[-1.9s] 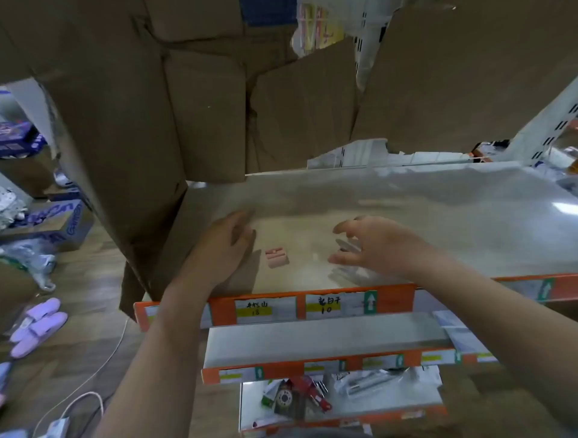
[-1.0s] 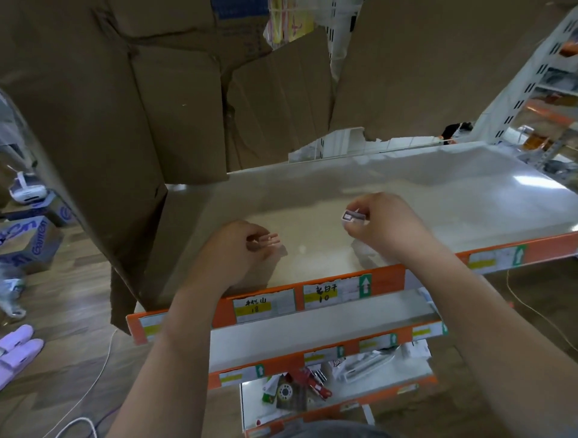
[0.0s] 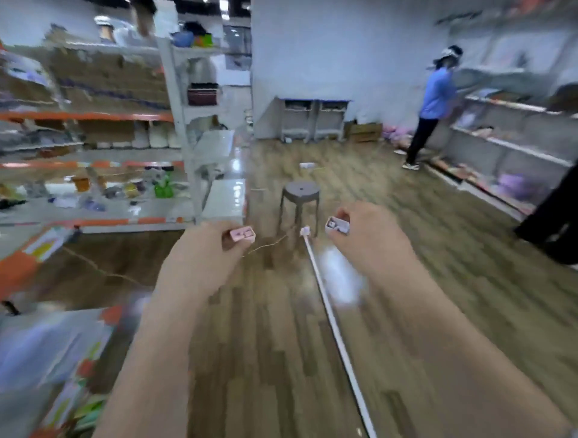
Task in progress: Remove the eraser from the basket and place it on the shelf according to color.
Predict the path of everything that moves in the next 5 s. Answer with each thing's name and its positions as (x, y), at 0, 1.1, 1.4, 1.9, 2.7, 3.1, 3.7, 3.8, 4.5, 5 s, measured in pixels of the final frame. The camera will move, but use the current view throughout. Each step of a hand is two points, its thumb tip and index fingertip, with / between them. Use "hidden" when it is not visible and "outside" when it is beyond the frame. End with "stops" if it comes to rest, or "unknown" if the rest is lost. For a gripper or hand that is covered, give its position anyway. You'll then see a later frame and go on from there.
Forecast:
pink pencil sharpener: (242, 234) outside outside outside outside outside outside outside outside outside
lavender pencil sharpener: (338, 225) outside outside outside outside outside outside outside outside outside
left hand: (253, 231)/(248, 233) outside outside outside outside outside outside outside outside outside
right hand: (332, 222)/(336, 225) outside outside outside outside outside outside outside outside outside

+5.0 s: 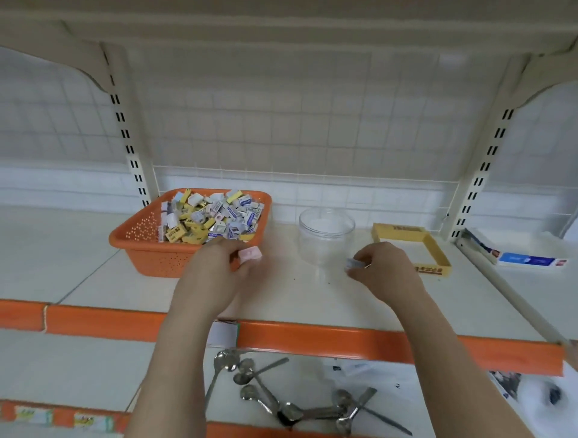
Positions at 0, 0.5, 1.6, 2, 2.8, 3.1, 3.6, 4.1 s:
pink pencil sharpener: (250, 255) (261, 243) (302, 281) stops
lavender pencil sharpener: (356, 265) (328, 279) stops
white and blue eraser: hidden hidden hidden hidden (238, 211) (239, 201) (264, 207) (271, 211)
left hand: (255, 254)/(251, 244) (266, 242)/(264, 232) (279, 231)/(281, 224) (202, 212)/(209, 208) (169, 203)/(177, 202) (173, 197)/(182, 196) (219, 202)/(215, 202) (223, 207)/(213, 206)
right hand: (347, 264)/(353, 259) (328, 283)/(329, 283) (354, 256)/(348, 256) (296, 235)/(289, 240) (233, 214)/(235, 208) (235, 204)/(239, 201) (254, 209)/(255, 205) (259, 213)/(263, 209)

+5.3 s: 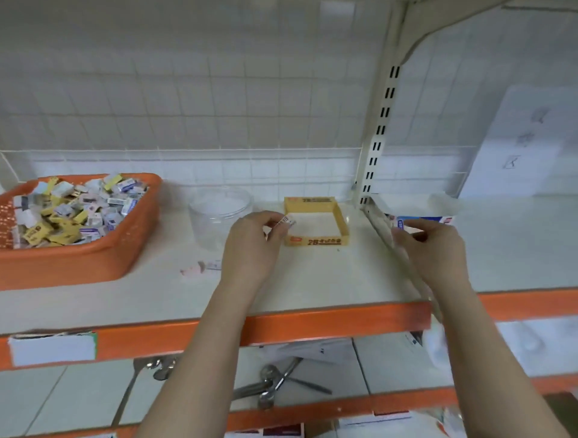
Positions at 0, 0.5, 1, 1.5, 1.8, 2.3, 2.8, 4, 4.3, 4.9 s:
white and blue eraser: (397, 224) (434, 252) stops
white and blue eraser: (286, 221) (386, 235) (424, 255) stops
white and blue eraser: hidden hidden hidden hidden hidden hidden hidden (123, 206) (228, 229) (336, 260)
lavender pencil sharpener: hidden hidden hidden hidden hidden hidden hidden (92, 206) (172, 253) (197, 274)
left hand: (287, 218)/(289, 221) (396, 233)/(393, 229) (424, 251)/(426, 242) (256, 180)/(266, 179) (96, 176)/(110, 174) outside outside/(6, 192) (88, 207)/(97, 198) (168, 259)/(175, 237) (241, 267)/(243, 259)
right hand: (397, 226)/(396, 224) (449, 243)/(450, 264) (483, 251)/(471, 252) (348, 213)/(341, 211) (207, 197)/(203, 194) (120, 188)/(127, 189) (126, 210)/(129, 194) (162, 212)/(161, 202) (245, 229)/(253, 222) (339, 256)/(345, 245)

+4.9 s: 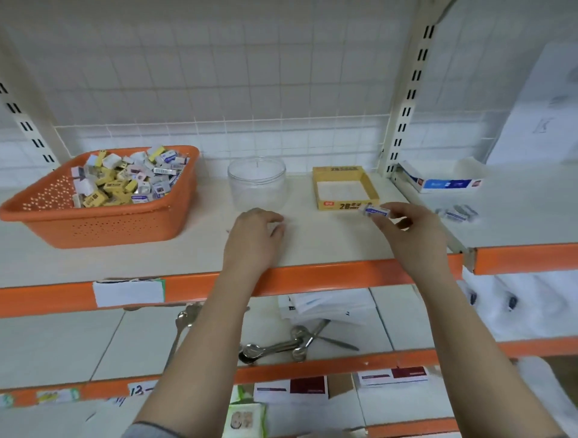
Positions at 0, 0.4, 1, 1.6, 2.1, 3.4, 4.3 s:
white and blue eraser: (376, 211) (477, 222) (473, 229) hidden hidden hidden hidden
lavender pencil sharpener: (242, 232) (254, 244) stops
white and blue eraser: hidden hidden hidden hidden (130, 165) (104, 157) (252, 186)
lavender pencil sharpener: hidden hidden hidden hidden hidden (149, 148) (189, 193)
left hand: (282, 225)/(283, 219) (372, 230)/(378, 230) (300, 185)/(308, 184) (81, 165)/(98, 163) (69, 184)/(88, 180) (149, 151)/(149, 151) (188, 196)/(193, 180)
right hand: (375, 211)/(380, 202) (476, 220)/(480, 217) (399, 191)/(392, 188) (173, 161)/(171, 163) (171, 168)/(171, 163) (166, 162)/(165, 164) (285, 183)/(279, 184)

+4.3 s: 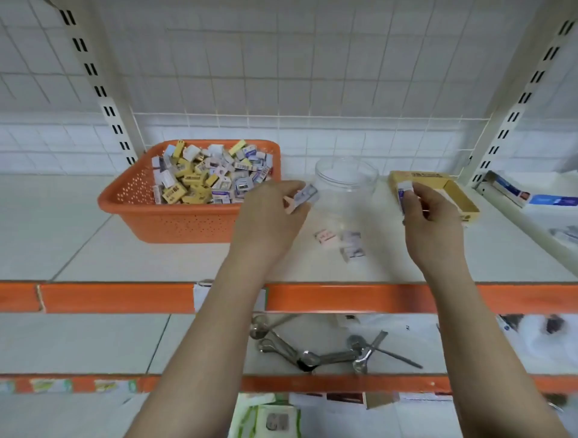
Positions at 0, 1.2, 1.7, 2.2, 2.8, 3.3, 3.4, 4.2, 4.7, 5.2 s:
white and blue eraser: (405, 195) outside outside outside hidden hidden hidden hidden hidden hidden
lavender pencil sharpener: (303, 195) (323, 252) stops
light blue pencil sharpener: hidden hidden hidden hidden hidden hidden (244, 167) (262, 170) (260, 173) (257, 174)
left hand: (304, 198)/(306, 181) (447, 256)/(450, 252) (445, 256)/(448, 252) (350, 190)/(354, 182) (157, 163)/(171, 160) (162, 158)/(177, 158) (175, 153)/(189, 153) (219, 175)/(221, 161) (220, 178)/(228, 158) (213, 167)/(218, 153)
right hand: (409, 191)/(396, 191) outside outside (457, 193)/(447, 197) (259, 154)/(257, 148) (244, 179)/(246, 172) (247, 169)/(249, 163) (260, 167)/(262, 166) (259, 172)/(261, 170) (257, 172)/(257, 171)

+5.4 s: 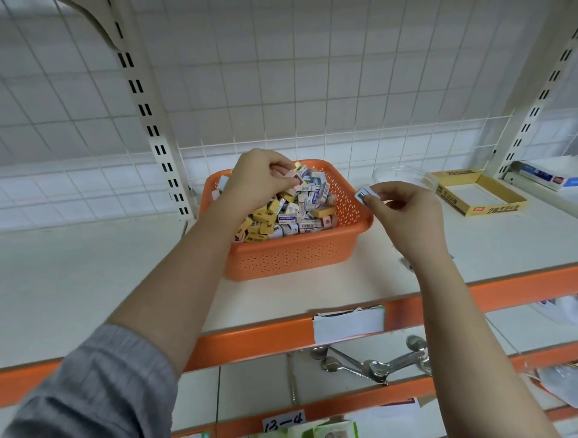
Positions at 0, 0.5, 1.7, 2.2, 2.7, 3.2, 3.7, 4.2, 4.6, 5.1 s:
light blue pencil sharpener: (366, 194) (461, 226) hidden hidden hidden hidden hidden (455, 249) stops
pink pencil sharpener: (294, 177) (398, 211) (424, 273) stops
yellow eraser: (324, 211) (324, 211) (324, 211) (325, 200) (326, 189) (328, 175) (365, 186) (359, 188) (359, 187) (472, 198)
yellow eraser: (292, 169) (292, 169) (292, 169) (292, 169) (292, 169) (292, 169) (292, 169) (293, 167) (287, 155) (384, 169)
left hand: (297, 179)/(295, 165) (409, 212)/(397, 198) (324, 197)/(326, 190) (256, 189)/(261, 184) (249, 193)/(254, 190) (264, 179)/(268, 180) (284, 171)/(287, 164) (290, 173)/(290, 167) (286, 159)/(285, 161) (372, 169)/(374, 165)
right hand: (367, 192)/(365, 191) (463, 220)/(459, 223) (397, 193)/(390, 201) (315, 210)/(309, 200) (317, 206)/(323, 208) (332, 173)/(330, 175) (380, 181)/(370, 179) (372, 182)/(362, 182) (373, 183)/(364, 182) (487, 187)/(478, 198)

